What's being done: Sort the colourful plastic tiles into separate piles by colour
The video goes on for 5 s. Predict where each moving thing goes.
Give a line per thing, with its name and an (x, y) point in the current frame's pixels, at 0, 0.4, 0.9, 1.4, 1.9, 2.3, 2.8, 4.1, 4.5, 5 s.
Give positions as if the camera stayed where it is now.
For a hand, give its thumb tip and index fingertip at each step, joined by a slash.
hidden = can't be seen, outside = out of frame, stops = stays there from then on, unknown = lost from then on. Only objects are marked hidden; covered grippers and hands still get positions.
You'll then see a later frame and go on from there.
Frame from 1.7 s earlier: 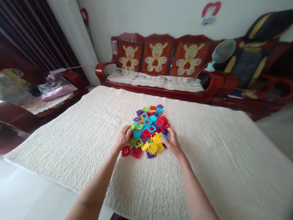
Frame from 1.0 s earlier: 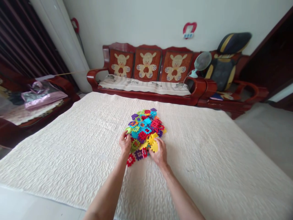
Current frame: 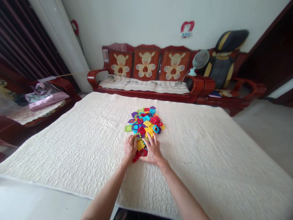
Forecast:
pile of colourful plastic tiles: (145, 130) (145, 125) (145, 120) stops
red square frame tile: hidden hidden hidden hidden (166, 116) (166, 116) (177, 115) (177, 116) (177, 117) (185, 113)
left hand: (135, 139)/(136, 136) (134, 131)/(134, 128) (135, 122)/(136, 120) (137, 122)/(138, 120) (151, 125)/(152, 121) stops
right hand: (140, 158)/(142, 139) (140, 148)/(142, 136) (141, 136)/(144, 126) (146, 132)/(146, 121) (167, 129)/(167, 125) (167, 118)/(169, 118) (176, 116)/(176, 115) (175, 119)/(179, 115) (176, 120)/(179, 117) (184, 116)/(186, 114)

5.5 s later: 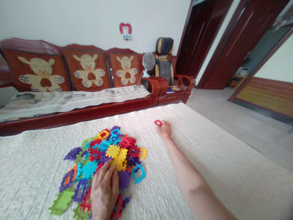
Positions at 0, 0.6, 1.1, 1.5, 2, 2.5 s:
left hand: (115, 173)/(117, 166) (115, 173)/(117, 166) (115, 172)/(117, 165) (115, 172)/(117, 165) (115, 173)/(117, 166) (48, 181)/(56, 175)
right hand: (159, 126)/(160, 122) (160, 124)/(162, 121) (141, 131)/(139, 127) (128, 147)/(124, 139) (127, 144)/(126, 139) (129, 144)/(128, 139)

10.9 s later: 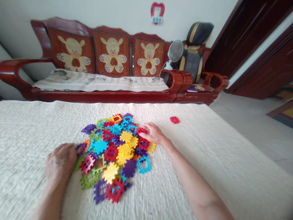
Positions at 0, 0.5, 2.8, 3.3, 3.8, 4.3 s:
red window tile: (141, 131) (147, 126) (176, 118) stops
right hand: (141, 133)/(142, 127) (149, 132)/(145, 124) (175, 120)/(179, 116) (172, 119)/(177, 117) (154, 126)/(152, 121) (143, 137)/(140, 130)

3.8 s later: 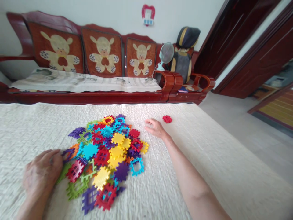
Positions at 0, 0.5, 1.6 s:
solid red tile: (134, 133) (135, 133) (145, 126)
right hand: (147, 127)/(145, 122) (136, 138)/(133, 131) (150, 128)/(148, 124)

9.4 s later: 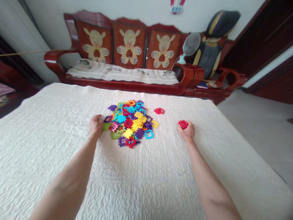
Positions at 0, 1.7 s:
red window tile: (183, 124) (190, 112)
right hand: (178, 125)/(184, 122) (165, 112)/(166, 107)

